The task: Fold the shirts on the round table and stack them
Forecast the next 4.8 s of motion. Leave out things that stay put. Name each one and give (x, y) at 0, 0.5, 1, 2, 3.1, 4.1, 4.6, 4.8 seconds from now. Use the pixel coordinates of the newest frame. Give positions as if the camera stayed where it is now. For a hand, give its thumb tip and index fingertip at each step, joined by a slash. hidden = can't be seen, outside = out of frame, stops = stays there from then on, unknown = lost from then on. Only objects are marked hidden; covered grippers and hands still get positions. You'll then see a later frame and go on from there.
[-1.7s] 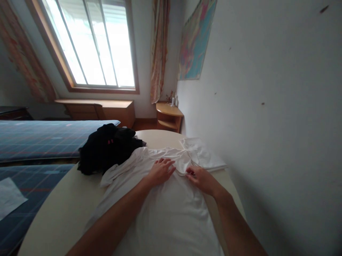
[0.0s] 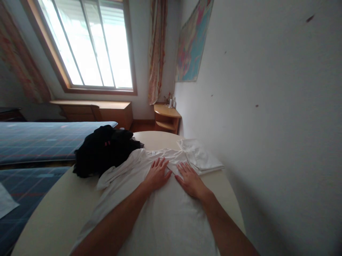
white T-shirt: (159, 201) (158, 199) (159, 200) (159, 201) (158, 201) (159, 200) (150, 201) (147, 202)
left hand: (171, 172)/(169, 162) (159, 159)/(157, 151) (177, 169)/(180, 165) (174, 158)/(175, 154) (179, 160)/(180, 156) (176, 151)/(175, 146) (163, 158)/(163, 151) (159, 163)/(162, 152)
right hand: (175, 176)/(176, 166) (186, 166)/(184, 167) (188, 170)/(190, 172) (180, 187)/(181, 185) (189, 172)/(192, 174) (179, 169)/(181, 166) (161, 181)/(160, 173) (158, 198)/(158, 181)

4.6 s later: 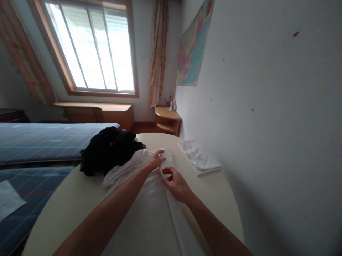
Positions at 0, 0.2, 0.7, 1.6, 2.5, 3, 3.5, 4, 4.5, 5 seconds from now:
white T-shirt: (152, 199) (149, 200) (150, 199) (150, 200) (163, 187) (164, 193) (170, 200) (164, 201) (160, 196) (160, 190)
left hand: (164, 158)/(164, 152) (161, 163)/(164, 153) (160, 161)/(161, 154) (153, 167)/(154, 161) (164, 161)/(163, 155) (163, 173)/(162, 163) (169, 179)/(174, 167) (170, 185)/(175, 175) (165, 180)/(169, 170) (158, 168)/(162, 162)
right hand: (163, 180)/(162, 172) (160, 195)/(160, 180) (160, 205)/(161, 204) (156, 181)/(161, 169) (166, 163)/(171, 154) (181, 173)/(179, 171) (206, 207)/(209, 210) outside/(173, 225) (182, 212)/(177, 204) (191, 197)/(184, 195)

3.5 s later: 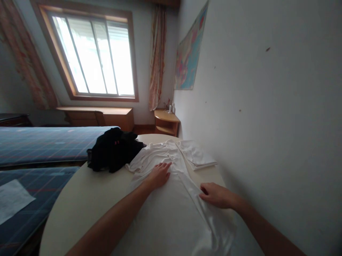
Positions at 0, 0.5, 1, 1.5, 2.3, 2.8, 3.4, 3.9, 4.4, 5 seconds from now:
white T-shirt: (169, 191) (164, 190) (160, 188) (160, 183) (159, 181) (159, 183) (160, 184) (161, 184) (164, 187) (160, 186)
left hand: (168, 173)/(172, 163) (169, 178)/(173, 170) (165, 175)/(168, 166) (158, 164)/(161, 159) (180, 228)/(185, 223) (179, 239)/(190, 221) (169, 255)/(190, 231) (174, 229)/(186, 218) (161, 204)/(165, 189) (135, 169)/(134, 165)
right hand: (200, 195)/(203, 198) (190, 252)/(171, 209) (179, 198)/(175, 192) (187, 187)/(182, 185) (203, 212)/(200, 210) (192, 210)/(190, 209) (179, 190)/(176, 182) (169, 173)/(170, 164) (169, 170)/(173, 169) (162, 160)/(166, 156)

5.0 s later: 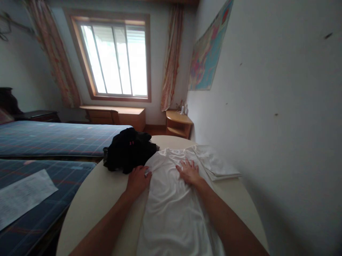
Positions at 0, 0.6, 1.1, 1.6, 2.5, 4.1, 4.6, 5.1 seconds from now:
left hand: (148, 172)/(147, 168) (137, 162)/(137, 162) (140, 160)/(145, 156) (143, 159)/(144, 154) (151, 176)/(154, 171) (152, 170)/(153, 166) (152, 170)/(153, 165) (150, 169)/(150, 168)
right hand: (176, 166)/(180, 161) (175, 165)/(179, 161) (174, 171)/(179, 163) (174, 171)/(176, 163) (172, 166)/(170, 161) (163, 157)/(162, 154) (160, 158)/(160, 154) (161, 164)/(161, 158)

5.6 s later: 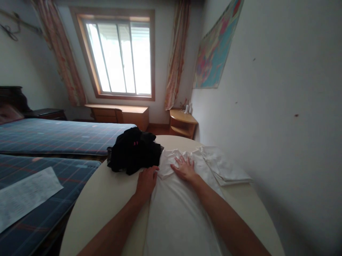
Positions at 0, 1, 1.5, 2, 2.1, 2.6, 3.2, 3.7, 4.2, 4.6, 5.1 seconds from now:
white T-shirt: (179, 196) (181, 196) (190, 196) (191, 196) (191, 196) (189, 196) (187, 188) (187, 188) (191, 193) (185, 188) (183, 192)
left hand: (155, 173)/(159, 170) (160, 176)/(162, 177) (174, 188)/(178, 186) (183, 213)/(190, 194) (183, 213)/(190, 196) (177, 202)/(182, 187) (172, 195)/(178, 193) (171, 197)/(178, 191) (171, 195)/(178, 191) (169, 191)/(172, 187) (155, 203)/(161, 193)
right hand: (171, 164)/(175, 157) (162, 160)/(165, 157) (174, 153)/(174, 146) (184, 160)/(181, 152) (183, 161)/(181, 155) (178, 169)/(179, 161) (172, 150)/(170, 148) (174, 150)/(172, 147) (176, 169)/(177, 162) (174, 158)/(177, 153) (176, 177)/(176, 168)

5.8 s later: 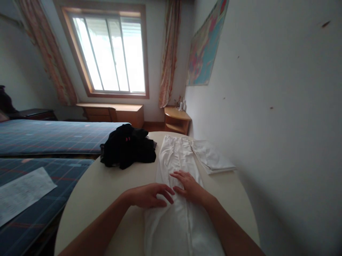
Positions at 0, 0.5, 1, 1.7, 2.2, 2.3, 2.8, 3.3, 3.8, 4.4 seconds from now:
left hand: (166, 208)/(175, 197) (157, 221)/(176, 215) (175, 239)/(181, 229) (173, 235)/(182, 233) (171, 223)/(178, 224) (172, 224)/(178, 225) (176, 234)/(181, 235) (180, 236)/(184, 236) (190, 254)/(193, 255) outside/(195, 255)
right hand: (175, 188)/(170, 175) (173, 187)/(168, 180) (174, 187)/(169, 182) (170, 161)/(171, 163) (170, 154)/(171, 156) (172, 152)/(173, 153) (174, 155)/(174, 151) (175, 163)/(175, 156) (176, 165)/(175, 161) (176, 160)/(178, 160)

